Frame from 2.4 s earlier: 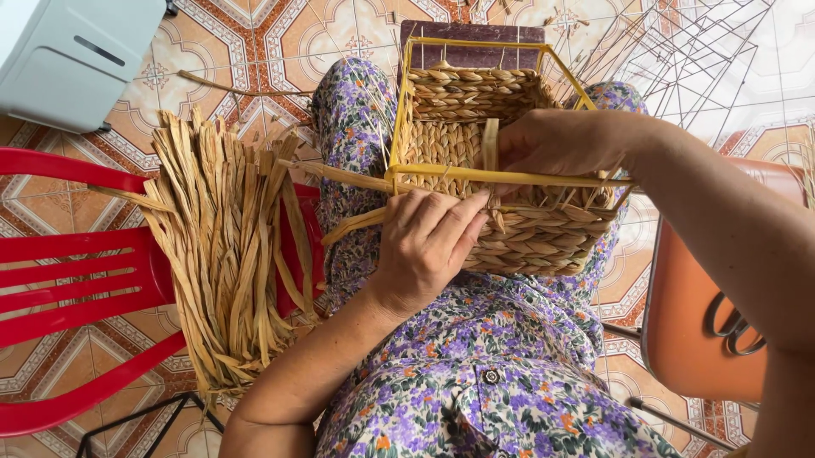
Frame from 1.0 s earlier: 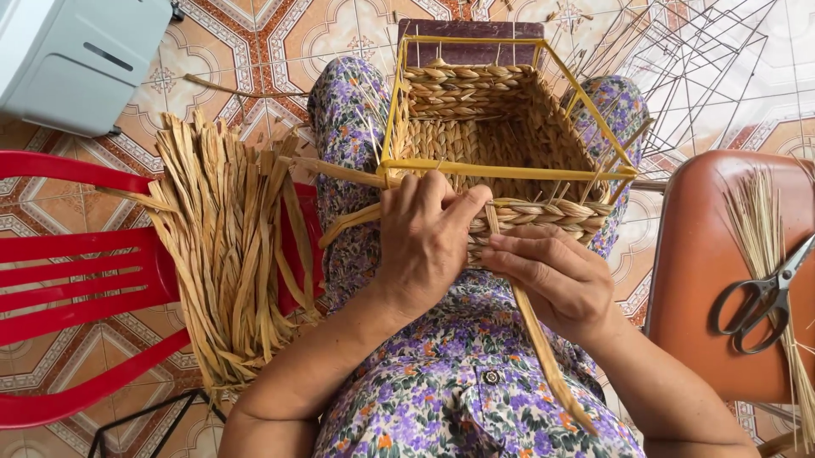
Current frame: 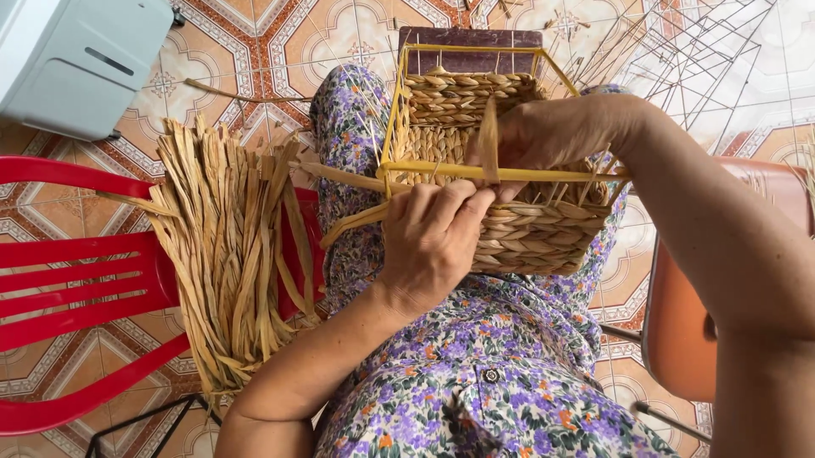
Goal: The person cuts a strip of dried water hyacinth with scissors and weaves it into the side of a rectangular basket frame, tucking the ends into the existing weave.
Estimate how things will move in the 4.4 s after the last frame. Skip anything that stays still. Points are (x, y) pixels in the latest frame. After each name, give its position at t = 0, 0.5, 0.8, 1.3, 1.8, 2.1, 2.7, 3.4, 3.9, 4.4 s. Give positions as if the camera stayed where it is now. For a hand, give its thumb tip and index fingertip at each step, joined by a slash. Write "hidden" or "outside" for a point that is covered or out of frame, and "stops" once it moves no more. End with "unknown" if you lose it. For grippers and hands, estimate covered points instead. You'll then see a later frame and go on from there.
dried water hyacinth strip: (490, 142) (467, 166) (472, 123) (494, 108) (493, 130) (493, 145) (494, 171) (490, 205) (592, 265) (554, 136)
left hand: (478, 211)/(486, 188) (416, 209)/(420, 199) (458, 230)/(467, 222) (461, 231)/(479, 210) (468, 220)/(482, 201) (458, 225)/(479, 211) (467, 230)/(482, 216) (461, 214)/(481, 189) (471, 212)/(495, 190) (476, 224)/(505, 196)
right hand: (496, 197)/(469, 186) (486, 143)/(483, 147) (491, 114)/(490, 118) (500, 104)/(494, 43) (495, 91)/(492, 95) (483, 138)/(471, 138) (482, 184)/(472, 183) (488, 245)/(483, 211) (601, 289)/(607, 284) (590, 99)/(589, 98)

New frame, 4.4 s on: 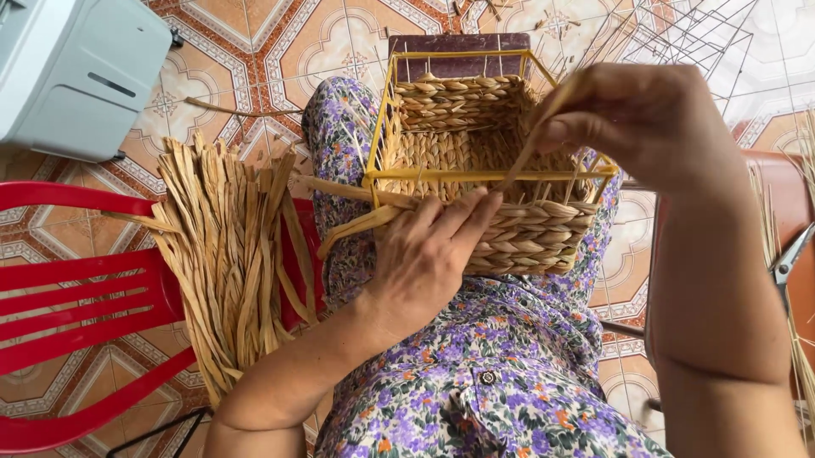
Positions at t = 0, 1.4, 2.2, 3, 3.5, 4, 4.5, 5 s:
dried water hyacinth strip: (535, 137) (506, 149) (494, 178) (500, 192) (498, 191) (502, 260) (518, 264) (504, 129)
left hand: (464, 227)/(491, 198) (466, 237)/(493, 214) (483, 236)/(498, 215) (487, 195)/(478, 187) (486, 191)/(475, 188) (479, 204)/(476, 188) (462, 212)/(486, 191) (467, 214)/(492, 193)
right hand: (567, 99)/(567, 98) (520, 120)/(508, 108) (498, 182)/(495, 183) (515, 238)/(509, 216) (506, 232)/(499, 217) (563, 275)/(550, 263) (517, 266)/(508, 252) (520, 116)/(516, 104)

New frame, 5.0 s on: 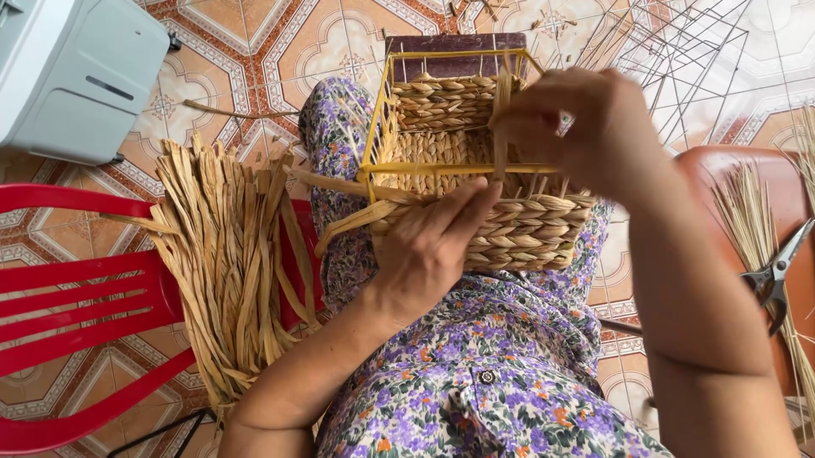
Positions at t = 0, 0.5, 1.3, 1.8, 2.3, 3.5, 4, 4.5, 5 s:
dried water hyacinth strip: (502, 127) (486, 179) (471, 135) (497, 127) (492, 159) (504, 188) (505, 202) (534, 246) (578, 209)
left hand: (466, 212)/(491, 190) (484, 207)/(475, 198) (484, 202)/(472, 199) (483, 199)/(470, 203) (481, 205)/(477, 199) (494, 217)/(492, 192) (497, 192)/(488, 194) (491, 202)/(487, 191) (483, 209)/(498, 194)
right hand: (517, 114)/(513, 102) (490, 175)/(476, 170) (502, 141)/(480, 113) (518, 144)/(502, 144) (503, 154)/(489, 146) (494, 182)/(490, 179) (522, 234)/(519, 205) (588, 260)/(581, 253) (561, 201)/(556, 191)

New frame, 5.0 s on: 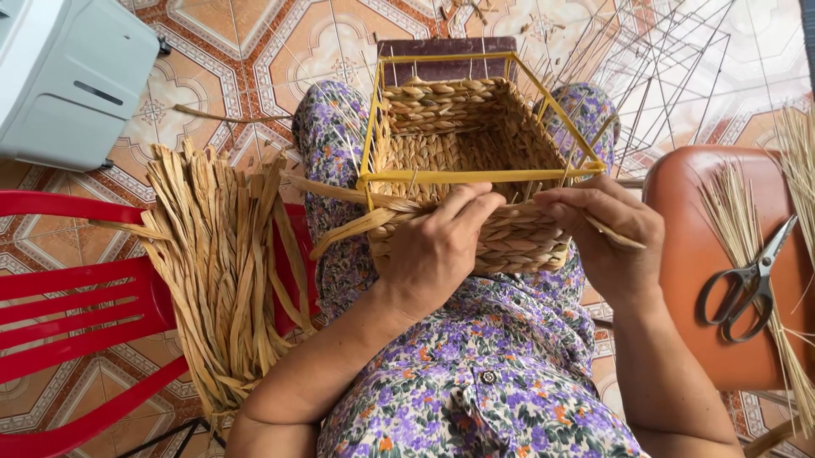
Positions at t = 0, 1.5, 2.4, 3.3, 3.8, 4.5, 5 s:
dried water hyacinth strip: (573, 212) (510, 122) (498, 172) (515, 191) (517, 214) (498, 164) (496, 160)
left hand: (479, 213)/(494, 198) (493, 192)/(497, 199) (506, 206)/(495, 209) (495, 186)/(490, 203) (495, 179)/(491, 195) (490, 212)/(496, 186) (503, 193)/(505, 178)
right hand: (556, 205)/(551, 195) (521, 147)/(498, 140) (503, 162)/(502, 156) (573, 174)/(562, 160) (529, 248)/(529, 237) (486, 147)/(491, 143) (509, 162)/(483, 153)

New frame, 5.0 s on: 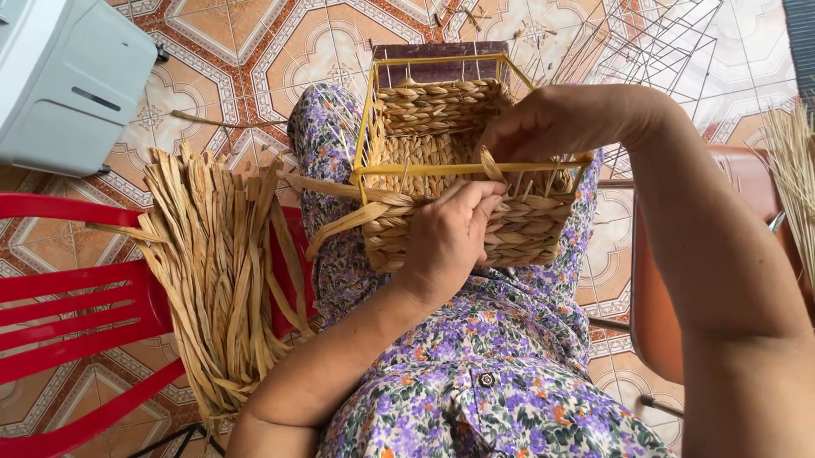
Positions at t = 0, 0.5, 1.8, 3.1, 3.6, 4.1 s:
dried water hyacinth strip: (492, 165) (491, 181) (503, 170) (509, 187) (510, 195) (522, 226)
left hand: (499, 198)/(501, 184) (502, 197)/(488, 199) (512, 203)/(497, 198) (504, 189)/(498, 197) (506, 186)/(496, 195) (500, 210)/(506, 199)
right hand: (505, 168)/(478, 159) (489, 176)/(500, 188) (506, 156)/(489, 151) (535, 164)/(514, 161) (522, 216)/(520, 201) (544, 266)/(547, 262)

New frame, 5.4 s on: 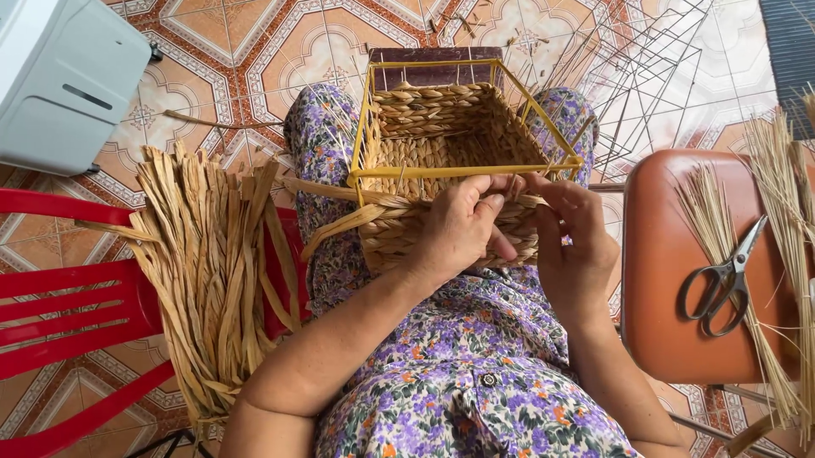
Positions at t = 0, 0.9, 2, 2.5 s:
woven basket with yellow wire frame: (456, 165) (451, 169) (458, 167) (440, 172)
dried water hyacinth strip: (525, 193) (503, 202) hidden hidden
left hand: (503, 197)/(518, 189) (507, 216)/(518, 194) (456, 230)/(456, 205) (355, 203)/(348, 201)
right hand: (544, 208)/(555, 189) (510, 214)/(525, 201) (540, 216)/(539, 204) (391, 209)/(389, 194)

